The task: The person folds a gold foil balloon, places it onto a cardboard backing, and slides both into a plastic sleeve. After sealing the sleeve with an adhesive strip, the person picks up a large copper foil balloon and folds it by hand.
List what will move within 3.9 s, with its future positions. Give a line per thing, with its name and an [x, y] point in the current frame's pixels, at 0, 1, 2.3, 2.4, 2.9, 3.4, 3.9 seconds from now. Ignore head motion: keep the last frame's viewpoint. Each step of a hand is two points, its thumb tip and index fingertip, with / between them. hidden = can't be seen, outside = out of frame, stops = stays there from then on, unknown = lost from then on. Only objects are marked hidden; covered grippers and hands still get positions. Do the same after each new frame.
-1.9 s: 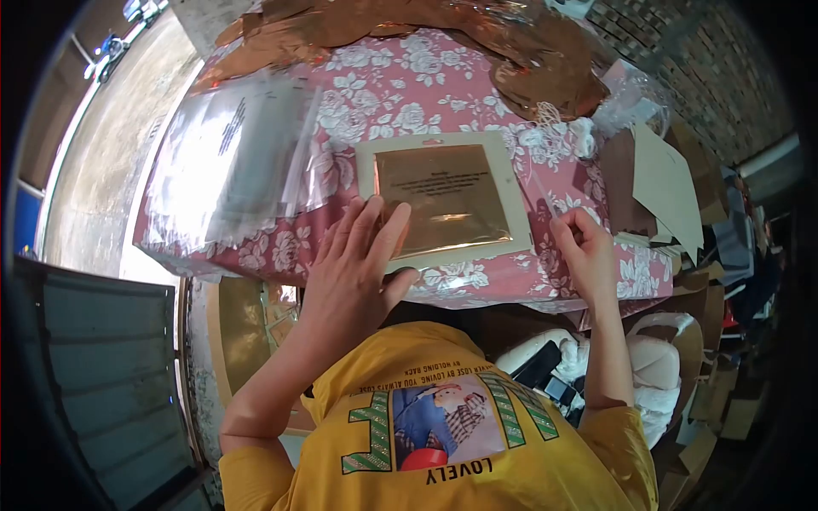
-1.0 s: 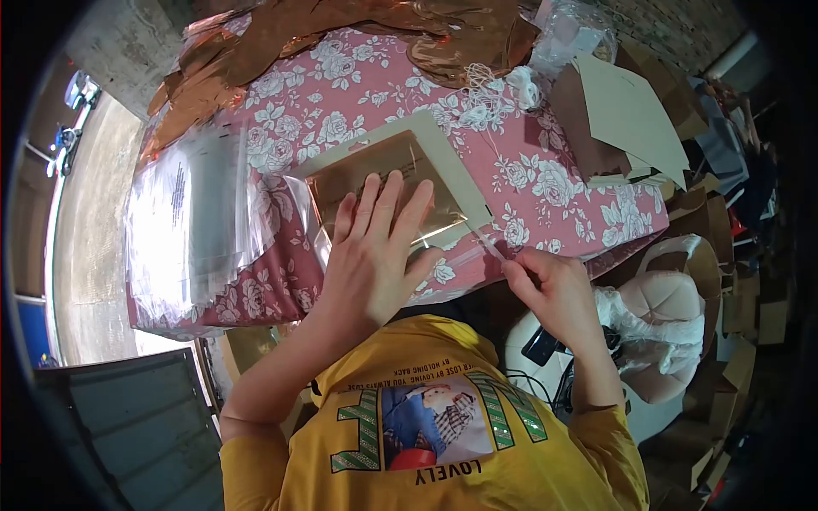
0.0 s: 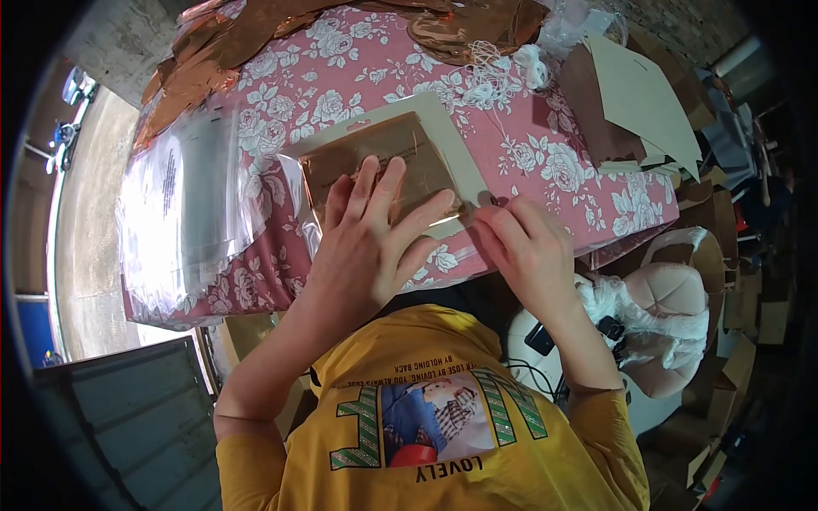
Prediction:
gold foil balloon package in clear sleeve: [380, 180] [387, 191] stops
left hand: [425, 243]/[443, 198] [412, 256]/[448, 221] [419, 269]/[451, 232] [419, 269]/[451, 234] [420, 270]/[451, 233] [417, 268]/[450, 232] [419, 275]/[450, 234]
right hand: [484, 229]/[487, 215] [495, 269]/[502, 242] [495, 272]/[497, 251] [494, 272]/[496, 254] [499, 283]/[493, 276] [486, 309]/[482, 298] [496, 277]/[494, 260]

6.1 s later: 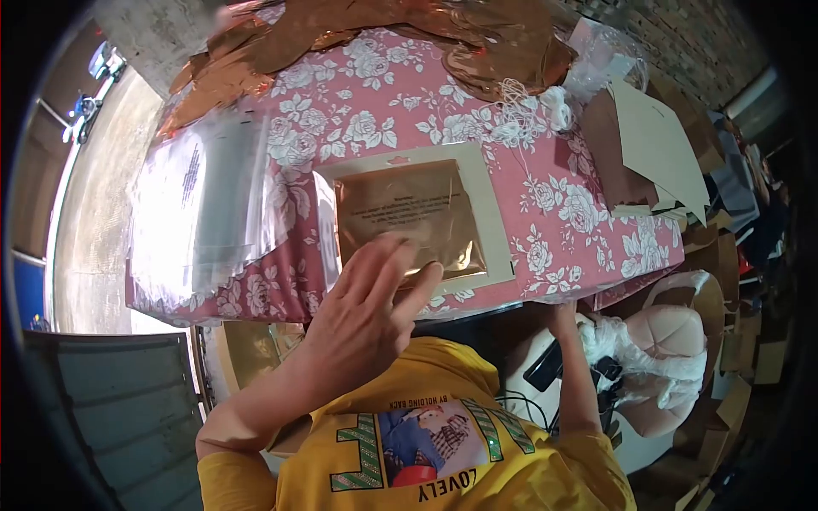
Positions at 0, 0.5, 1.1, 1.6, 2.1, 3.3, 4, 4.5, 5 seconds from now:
gold foil balloon package in clear sleeve: [409, 224] [403, 229] [400, 232] [392, 225] [385, 227] [219, 415] hidden hidden hidden
left hand: [402, 314]/[434, 271] [369, 320]/[398, 275] [350, 307]/[359, 270] [343, 310]/[366, 281] [336, 322]/[357, 288] [221, 435]/[208, 431] [226, 371]/[220, 370] [80, 331]/[74, 322] [205, 50]/[228, 60]
right hand: [544, 304]/[549, 285] [497, 337]/[537, 309] [482, 300]/[501, 261] [503, 256]/[514, 229] [465, 316]/[469, 256] [483, 267]/[472, 253] [316, 55]/[310, 35] [293, 42]/[302, 40] [270, 39]/[279, 31]

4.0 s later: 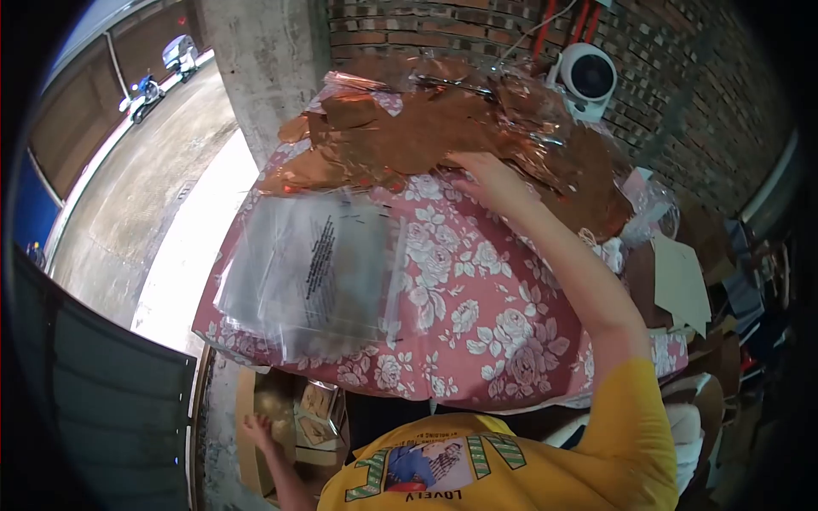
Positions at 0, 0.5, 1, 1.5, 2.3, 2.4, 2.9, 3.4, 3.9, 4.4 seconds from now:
copper foil letter A balloon: [415, 138] [394, 140] [415, 133] [456, 156] [430, 208] [445, 223] [466, 255] [454, 277] [465, 276] [470, 280]
left hand: [252, 415]/[243, 412] [131, 332]/[122, 317] [368, 133]/[374, 147] [389, 200]/[398, 189] [331, 212]/[347, 206] [339, 227]/[355, 218] [371, 257]/[383, 250] [365, 292]/[373, 280] [387, 290]/[397, 276] [353, 281]/[361, 254]
right hand: [460, 181]/[457, 160] [427, 152]/[432, 151] [422, 148]/[428, 142] [424, 246]/[431, 231] [535, 275]/[534, 262] [546, 296]/[545, 285] [580, 336]/[579, 324] [574, 354]/[582, 354] [561, 366]/[579, 342] [516, 221]/[513, 219]

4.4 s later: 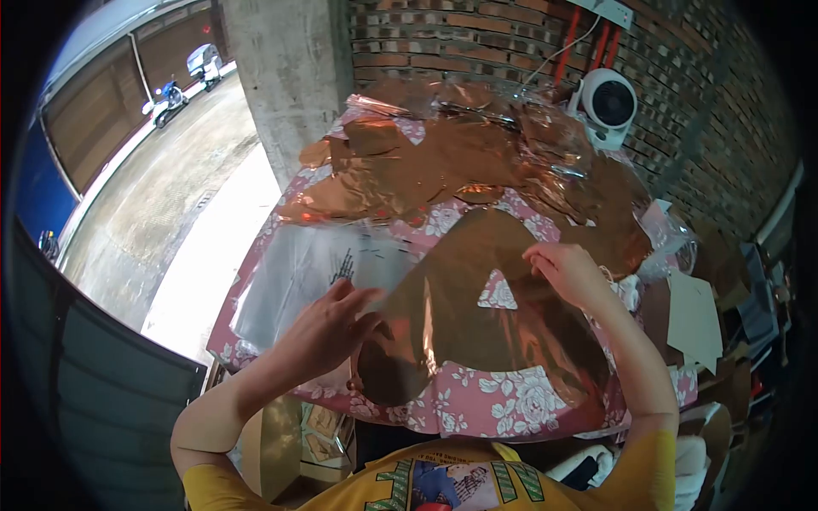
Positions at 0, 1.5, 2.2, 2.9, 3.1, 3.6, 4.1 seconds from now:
copper foil letter A balloon: [486, 313] [553, 336] stops
rounded copper foil letter balloon: [364, 169] [345, 186] [355, 183] [453, 146] [484, 227] [494, 319] [495, 327]
left hand: [371, 320]/[380, 293] [323, 177]/[317, 166] [335, 145]/[339, 141] [392, 129]/[426, 157] [483, 163]/[505, 171] [492, 240]/[483, 202] [492, 237]/[487, 206]
right hand: [534, 262]/[532, 259] [375, 188]/[379, 189] [367, 181]/[372, 170] [501, 101]/[493, 91] [567, 226]/[548, 199] [488, 412]/[485, 386] [487, 428]/[487, 406]

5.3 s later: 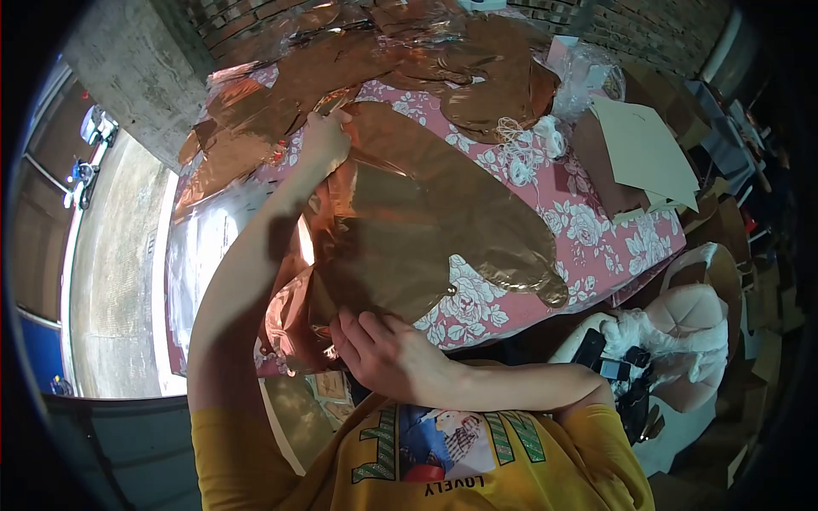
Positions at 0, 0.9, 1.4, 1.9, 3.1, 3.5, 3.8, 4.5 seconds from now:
rounded copper foil letter balloon: [371, 243] [365, 246] [366, 247] [367, 246] [391, 246] stops
curved copper foil letter balloon: [498, 89] [498, 89] [498, 89] [498, 89] [493, 106] [485, 102] [492, 93] [498, 93]
left hand: [344, 138]/[344, 118] [386, 153]/[363, 122] [388, 155]/[367, 124] [388, 155]/[366, 124] [449, 94]/[441, 78] [442, 85]/[436, 93] [444, 71]/[441, 96] [463, 92]/[456, 78]
right hand: [363, 351]/[345, 319] [363, 357]/[344, 325] [365, 361]/[344, 328] [353, 378]/[350, 333] [497, 91]/[497, 87] [503, 82]/[503, 85] [509, 84]/[511, 84] [511, 84]/[513, 86]

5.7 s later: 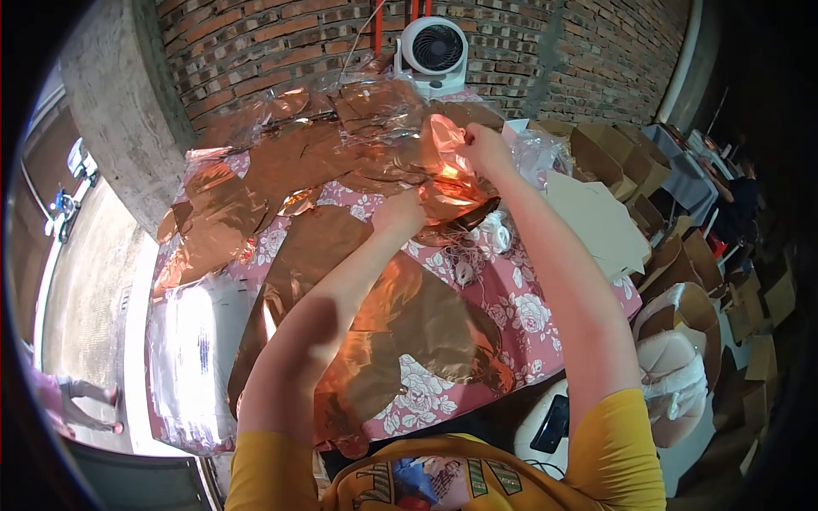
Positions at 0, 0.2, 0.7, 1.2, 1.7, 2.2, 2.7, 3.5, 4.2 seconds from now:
curved copper foil letter balloon: [452, 172] [454, 173] [458, 174] [447, 182] [458, 162] [494, 101] [552, 84] [736, 341] [644, 397]
stack of copper foil balloons: [450, 225] [450, 225] [450, 225] [450, 225] [456, 218] [460, 177] [452, 176] [464, 170] [463, 164]
left hand: [417, 207]/[412, 208] [414, 200]/[408, 197] [437, 170]/[426, 135] [424, 183]/[423, 141] [445, 184]/[444, 176] [479, 180]/[470, 164] [471, 171]/[458, 149] [452, 160]/[446, 156] [470, 147]/[448, 133]
right hand: [457, 151]/[465, 144] [458, 135]/[464, 129] [447, 150]/[462, 138] [438, 153]/[443, 152] [458, 127]/[463, 128] [515, 54]/[508, 55] outside/[614, 0] [742, 334]/[734, 319] [645, 369]/[633, 364]

